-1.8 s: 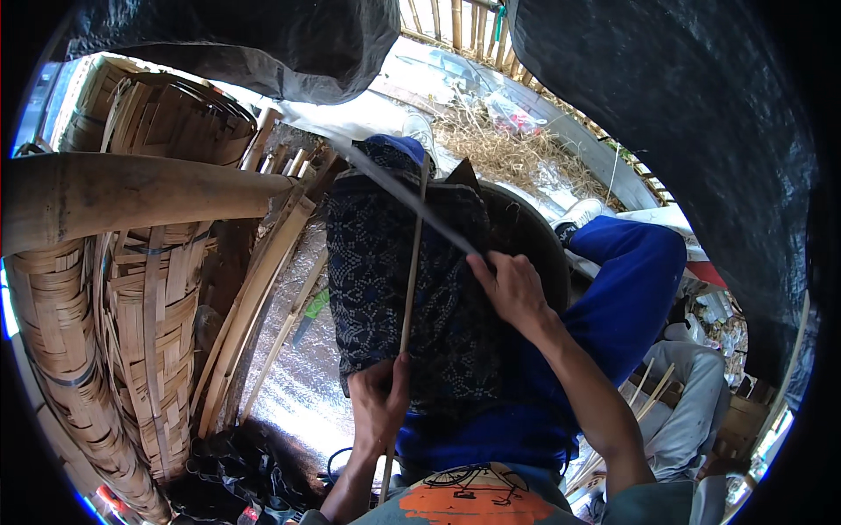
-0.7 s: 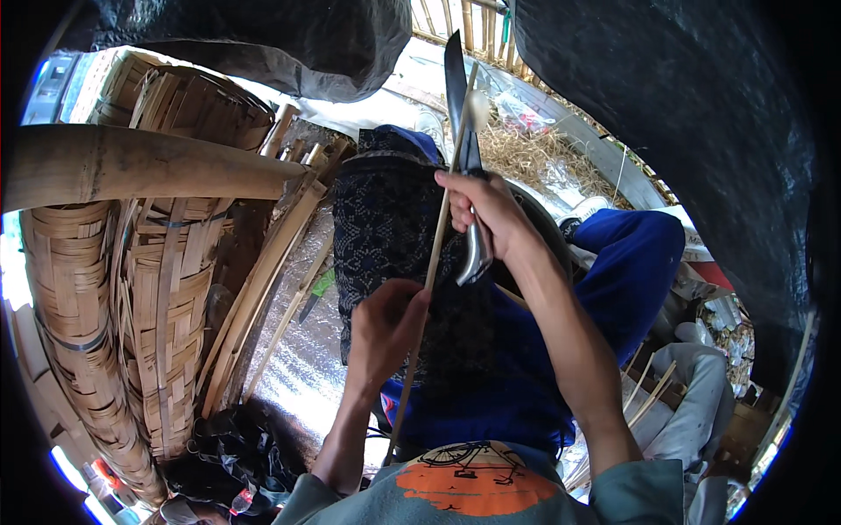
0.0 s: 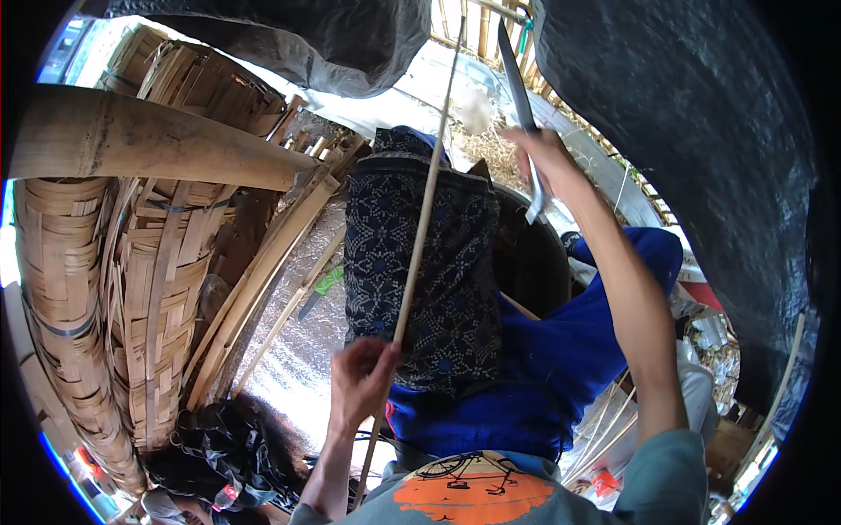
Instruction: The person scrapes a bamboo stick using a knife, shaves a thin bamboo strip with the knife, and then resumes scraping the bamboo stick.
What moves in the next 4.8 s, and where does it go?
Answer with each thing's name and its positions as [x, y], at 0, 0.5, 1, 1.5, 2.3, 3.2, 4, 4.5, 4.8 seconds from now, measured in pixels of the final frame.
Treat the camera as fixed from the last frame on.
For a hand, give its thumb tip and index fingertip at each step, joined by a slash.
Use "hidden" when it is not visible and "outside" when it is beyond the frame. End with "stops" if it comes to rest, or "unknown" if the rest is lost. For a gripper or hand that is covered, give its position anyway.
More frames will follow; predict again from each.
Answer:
long steel knife: [526, 118] [466, 215] [457, 210] [438, 259] [398, 262] [404, 246] [408, 248] [441, 189] [427, 210]
thin bamboo stick: [418, 249] [448, 257] [420, 270] [428, 269] [408, 283] [408, 272] [413, 267] [422, 282] [409, 242]
left hand: [395, 346]/[393, 353] [428, 316]/[417, 308] [389, 327]/[392, 341] [404, 312]/[391, 346] [395, 313]/[398, 360] [395, 298]/[397, 337] [408, 278]/[401, 299] [410, 314]/[400, 346] [402, 258]/[393, 282]
right hand: [503, 136]/[517, 153] [477, 297]/[481, 271] [491, 312]/[499, 282] [486, 338]/[505, 333] [463, 315]/[497, 323] [466, 298]/[497, 311] [468, 304]/[499, 314] [476, 252]/[493, 273] [481, 273]/[501, 293]

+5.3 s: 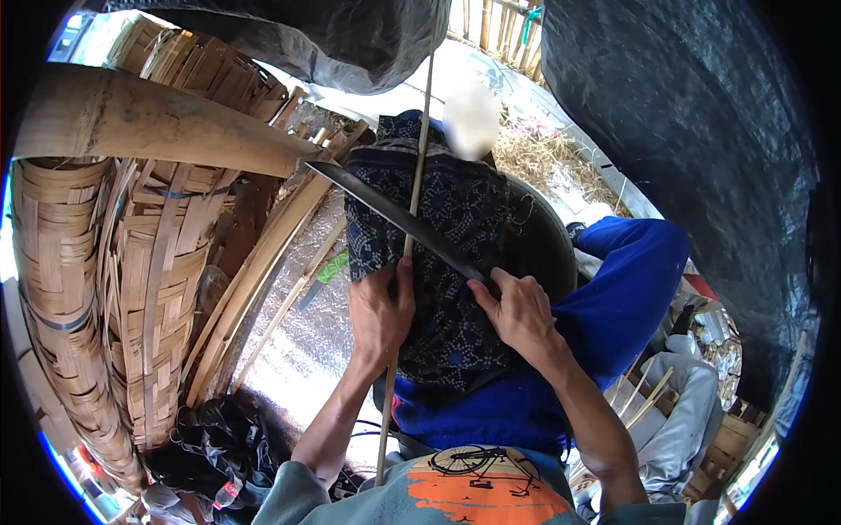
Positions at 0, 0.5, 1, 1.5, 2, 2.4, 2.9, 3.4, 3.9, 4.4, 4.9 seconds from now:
long steel knife: [410, 224] [403, 209] [415, 233] [427, 231] [422, 155] [408, 204] [402, 218] [406, 211] [398, 190] [415, 203] [422, 198]
thin bamboo stick: [409, 247] [407, 246] [413, 250] [435, 260] [408, 244] [415, 236] [412, 250] [413, 239] [418, 241] [421, 243] [413, 230]
left hand: [403, 258]/[398, 280] [401, 268]/[391, 296] [407, 266]/[396, 294] [427, 277]/[422, 304] [402, 271]/[402, 308] [404, 256]/[406, 291] [404, 265]/[405, 299] [409, 250]/[403, 282] [412, 261]/[403, 294] [419, 266]/[410, 296] [408, 255]/[401, 288]
right hand: [471, 283]/[497, 288] [461, 261]/[494, 276] [476, 291]/[509, 305] [485, 290]/[513, 305] [476, 218]/[502, 240] [472, 261]/[503, 277] [461, 269]/[497, 283] [467, 267]/[500, 283] [453, 237]/[488, 256] [478, 256]/[505, 273] [485, 259]/[509, 281]

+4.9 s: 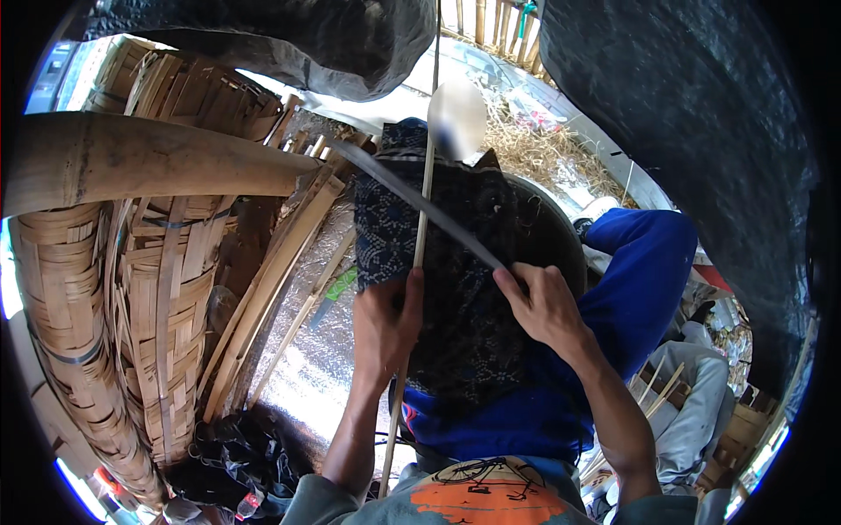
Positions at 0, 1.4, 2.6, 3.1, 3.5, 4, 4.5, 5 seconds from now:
long steel knife: [428, 210] [429, 235] [448, 162] [452, 159] [442, 219] [427, 240] [424, 253] [394, 196]
thin bamboo stick: [420, 245] [429, 249] [448, 269] [392, 191] [444, 274] [432, 261] [434, 267] [407, 228]
left hand: [418, 272]/[412, 304] [427, 253]/[417, 282] [439, 289]/[430, 310] [390, 206]/[368, 240] [431, 312]/[415, 333] [427, 266]/[420, 295] [429, 278]/[424, 302] [404, 241]/[406, 273]
right hand: [495, 271]/[520, 290] [497, 294]/[526, 315] [486, 220]/[511, 237] [504, 224]/[523, 250] [500, 279]/[524, 299] [501, 295]/[526, 312] [491, 305]/[523, 318] [465, 254]/[505, 268]

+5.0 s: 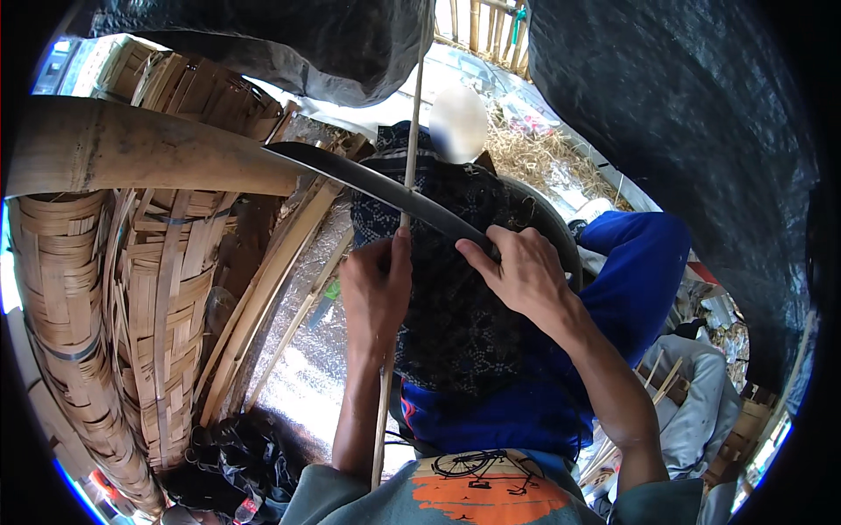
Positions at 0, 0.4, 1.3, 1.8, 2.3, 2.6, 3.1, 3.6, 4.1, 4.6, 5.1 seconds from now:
long steel knife: [392, 193] [408, 208] [412, 220] [419, 184] [424, 219] [412, 225] [388, 207] [391, 184] [407, 213] [400, 202] [391, 193]
thin bamboo stick: [405, 223] [425, 241] [424, 254] [439, 255] [435, 256] [430, 265] [397, 241] [415, 246] [411, 236] [415, 239] [423, 244]
left hand: [402, 235]/[403, 268] [421, 250]/[419, 272] [422, 270]/[419, 293] [432, 274]/[418, 305] [432, 269]/[420, 295] [426, 282]/[419, 308] [392, 245]/[394, 279] [411, 256]/[412, 278] [410, 247]/[405, 269] [410, 252]/[409, 274] [423, 257]/[419, 279]
right hand: [461, 248]/[500, 262] [471, 260]/[500, 270] [483, 278]/[512, 294] [478, 248]/[504, 265] [492, 277]/[522, 299] [484, 282]/[511, 290] [454, 246]/[491, 260] [458, 228]/[492, 242] [482, 263]/[513, 277] [465, 248]/[499, 259] [455, 238]/[483, 238]

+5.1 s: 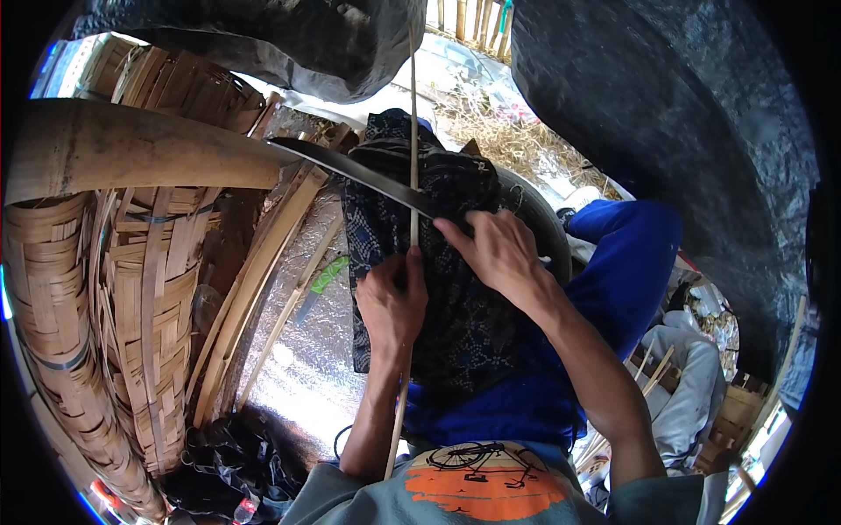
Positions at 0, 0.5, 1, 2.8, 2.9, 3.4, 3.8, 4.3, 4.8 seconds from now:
long steel knife: [381, 185] [417, 172] [412, 200] [468, 131] [466, 135] [419, 211] [435, 178] [424, 211] [479, 133]
thin bamboo stick: [414, 236] [428, 243] [414, 234] [448, 262] [415, 256] [415, 234] [437, 263] [422, 255] [400, 260]
left hand: [415, 250]/[410, 272] [428, 264]/[422, 285] [409, 248]/[413, 277] [429, 336]/[422, 356] [409, 306]/[406, 333] [411, 244]/[406, 263] [429, 293]/[420, 319] [417, 280]/[408, 310] [392, 298]/[380, 327]
right hand: [446, 230]/[474, 230] [474, 231]/[505, 246] [487, 254]/[502, 261] [451, 189]/[464, 208] [465, 184]/[480, 215] [493, 269]/[514, 277] [483, 231]/[507, 252] [493, 262]/[508, 261] [507, 210]/[523, 219]

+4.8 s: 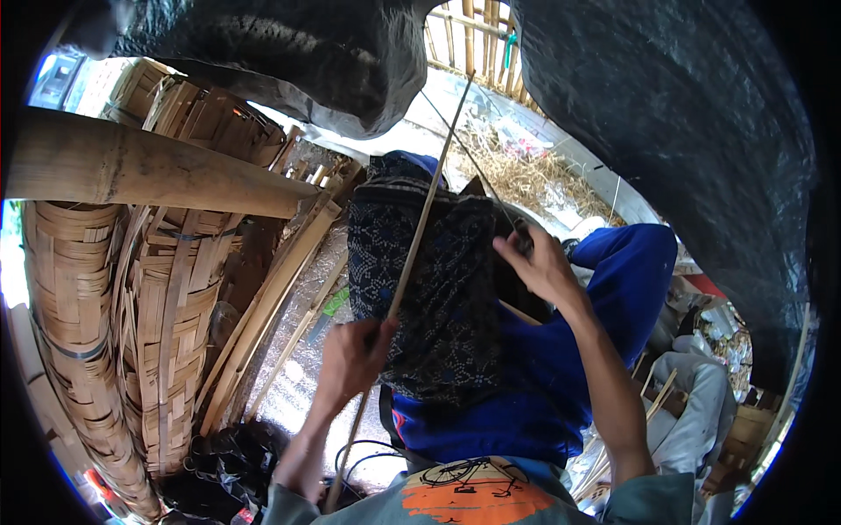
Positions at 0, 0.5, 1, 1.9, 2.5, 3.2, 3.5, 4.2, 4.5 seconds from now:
long steel knife: [476, 168] [478, 154] [525, 172] [547, 167] [586, 160] [455, 44] [472, 52] [544, 180] [572, 260]
thin bamboo stick: [401, 286] [324, 195] [355, 110] [181, 127] [352, 75] outside outside hidden hidden
left hand: [392, 320]/[381, 347] [311, 211]/[302, 218] [347, 124]/[331, 124] [121, 112]/[111, 121] [294, 28]/[256, 12] [369, 10]/outside unknown
right hand: [502, 240]/[519, 248] [497, 262]/[513, 264] [529, 274]/[541, 277] [550, 275]/[559, 277] [581, 271]/[587, 267] [417, 131]/[429, 140] [412, 121]/[423, 138] [527, 272]/[533, 263] [544, 359]/[551, 322]

